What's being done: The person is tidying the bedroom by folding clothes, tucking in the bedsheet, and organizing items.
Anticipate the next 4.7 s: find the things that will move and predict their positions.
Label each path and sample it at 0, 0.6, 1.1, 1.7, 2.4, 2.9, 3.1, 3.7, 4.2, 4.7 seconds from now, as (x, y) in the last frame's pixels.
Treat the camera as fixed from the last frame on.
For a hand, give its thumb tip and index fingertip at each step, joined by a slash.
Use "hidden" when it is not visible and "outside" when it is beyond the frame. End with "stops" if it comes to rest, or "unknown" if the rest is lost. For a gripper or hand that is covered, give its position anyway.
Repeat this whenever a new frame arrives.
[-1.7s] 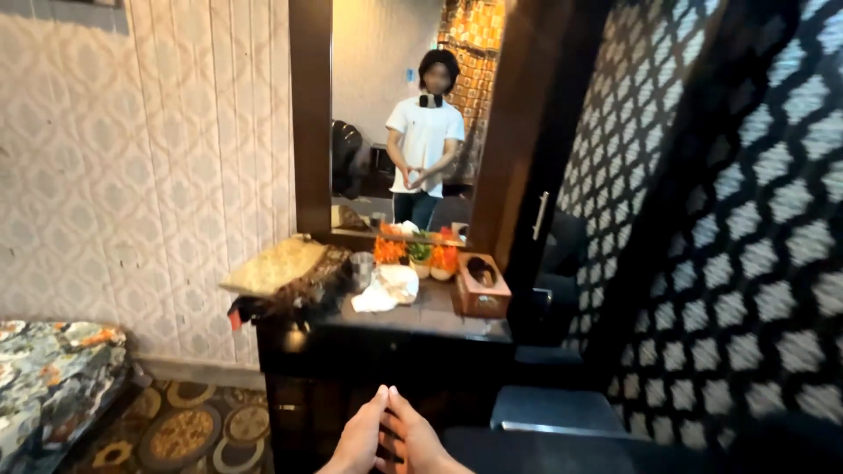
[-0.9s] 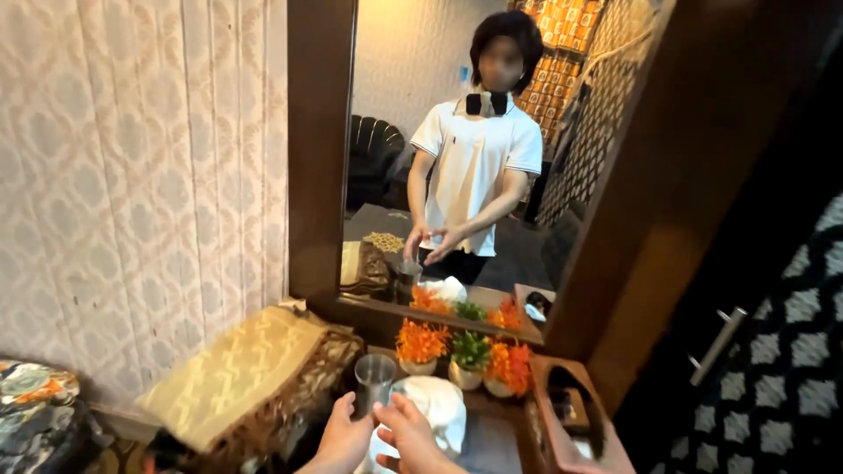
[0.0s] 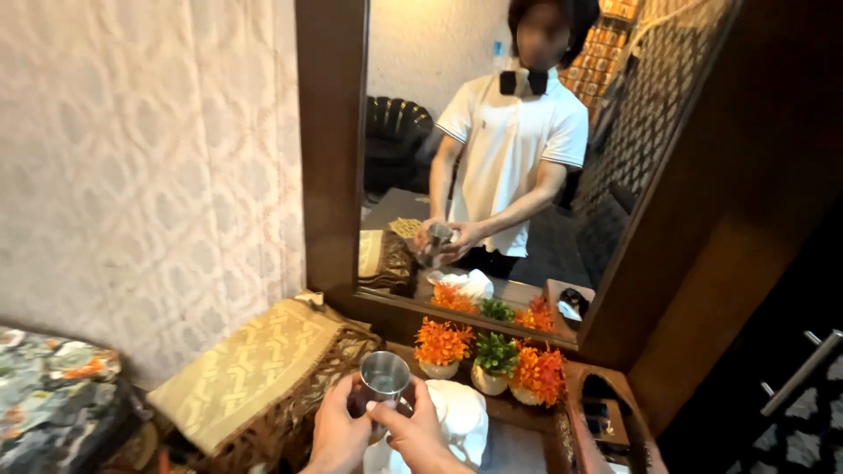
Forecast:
steel cup: (385, 382) outside hidden hidden hidden hidden hidden hidden hidden hidden
left hand: (381, 405)/(363, 377) outside unknown
right hand: (372, 404)/(394, 373) outside unknown

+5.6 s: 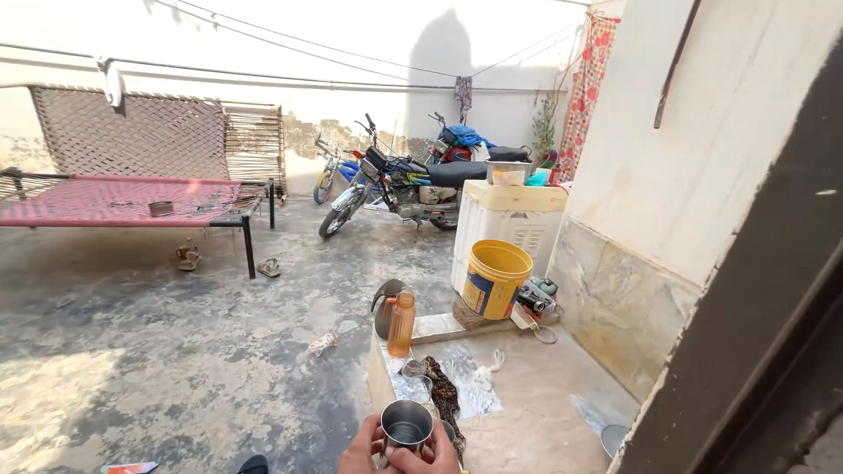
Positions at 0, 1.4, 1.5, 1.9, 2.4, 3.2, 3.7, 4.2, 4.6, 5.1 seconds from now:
steel cup: (406, 428) (500, 419) (503, 427) (503, 458) outside outside outside outside outside hidden
left hand: (403, 454)/(392, 418) (484, 438)/(513, 415) (486, 447)/(515, 421) (487, 469)/(511, 454) outside outside outside (483, 467)/(506, 472) outside outside
right hand: (396, 451)/(405, 415) (482, 420)/(511, 425) (486, 428)/(516, 433) (488, 461)/(514, 469) outside outside outside (490, 465)/outside outside outside

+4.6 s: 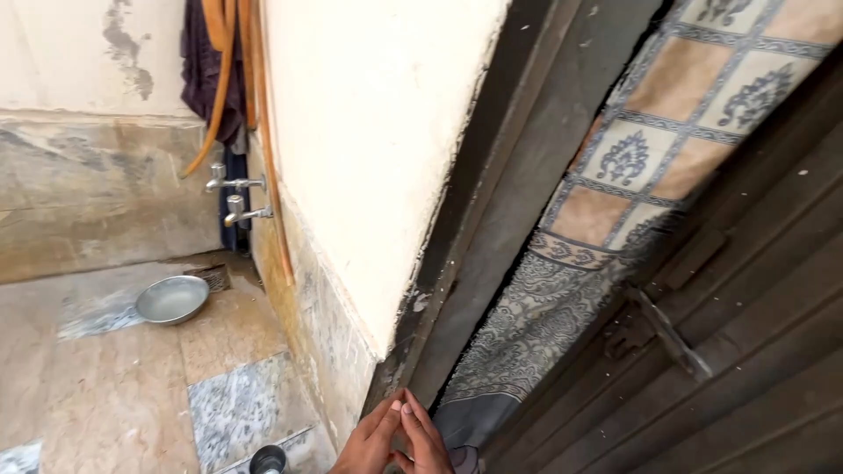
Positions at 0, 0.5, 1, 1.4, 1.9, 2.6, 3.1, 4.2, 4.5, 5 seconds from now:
left hand: (395, 406)/(402, 393) (490, 372)/(499, 362) (427, 279)/(435, 274) (442, 197)/(441, 203) (487, 173)/(491, 188) (559, 147)/(562, 154) (584, 143)/(584, 151) (614, 130)/(614, 136) (618, 130)/(612, 132) (613, 131)/(607, 135)
right hand: (410, 406)/(405, 395) (505, 378)/(503, 365) (440, 284)/(436, 272) (449, 203)/(443, 207) (499, 169)/(493, 172) (564, 154)/(556, 158) (586, 151)/(582, 153) (617, 132)/(611, 133) (614, 133)/(618, 134) (610, 135)/(616, 139)

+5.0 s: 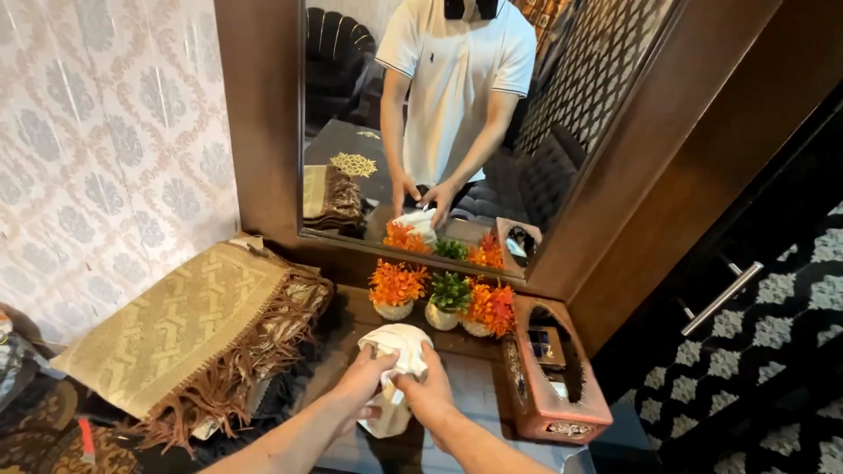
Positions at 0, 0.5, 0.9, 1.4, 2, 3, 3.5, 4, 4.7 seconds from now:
crumpled white cloth: (394, 366) (415, 377) (510, 411) (597, 419) (542, 387) outside outside outside outside
left hand: (396, 353)/(383, 344) (403, 374)/(399, 360) (490, 407)/(493, 379) (644, 428)/(630, 395) (568, 394)/(556, 366) outside outside outside outside/(653, 472)
right hand: (394, 373)/(423, 341) (443, 383)/(431, 372) (533, 424)/(516, 402) (640, 427)/(600, 402) (580, 393)/(555, 381) outside outside outside outside

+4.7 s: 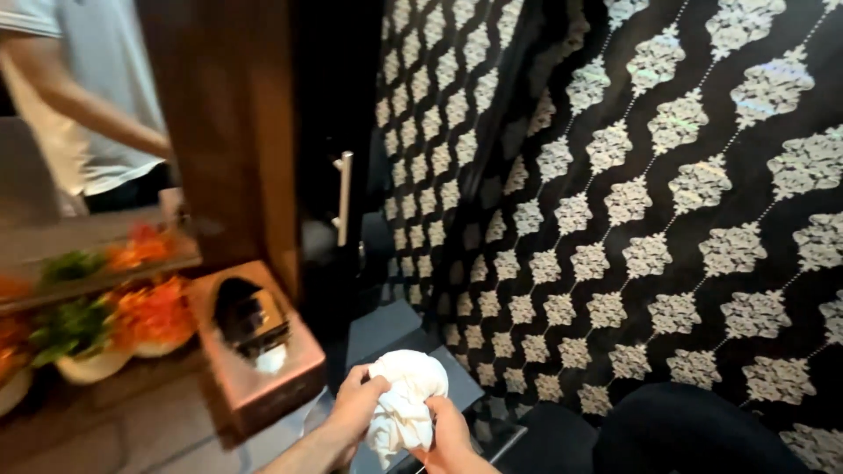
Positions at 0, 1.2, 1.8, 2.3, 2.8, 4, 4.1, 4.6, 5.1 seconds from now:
crumpled white cloth: (404, 398) (371, 403) (371, 403) hidden hidden hidden hidden hidden hidden
left hand: (386, 385)/(385, 371) (433, 360)/(434, 370) (534, 425)/(536, 427) outside unknown
right hand: (428, 400)/(409, 389) (438, 358)/(423, 365) (543, 432)/(521, 427) outside unknown

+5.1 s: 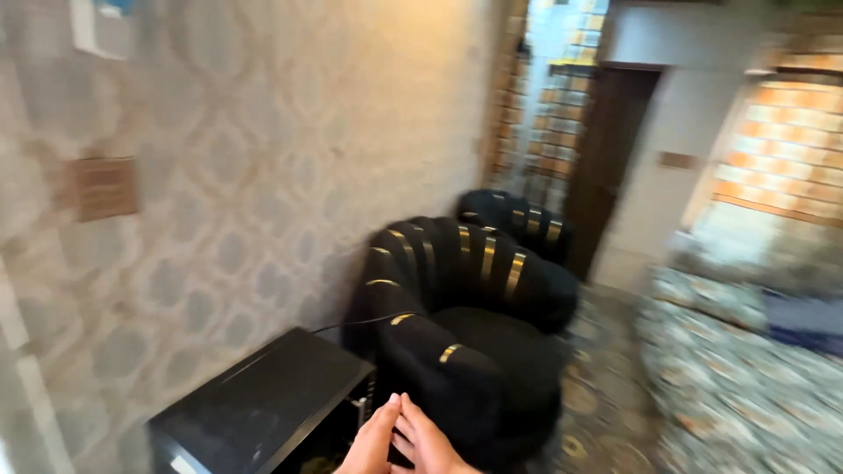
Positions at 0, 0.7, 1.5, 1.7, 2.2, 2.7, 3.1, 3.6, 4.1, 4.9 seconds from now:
left hand: (391, 400)/(405, 400) (455, 448)/outside outside outside outside unknown
right hand: (406, 399)/(391, 403) outside outside outside unknown

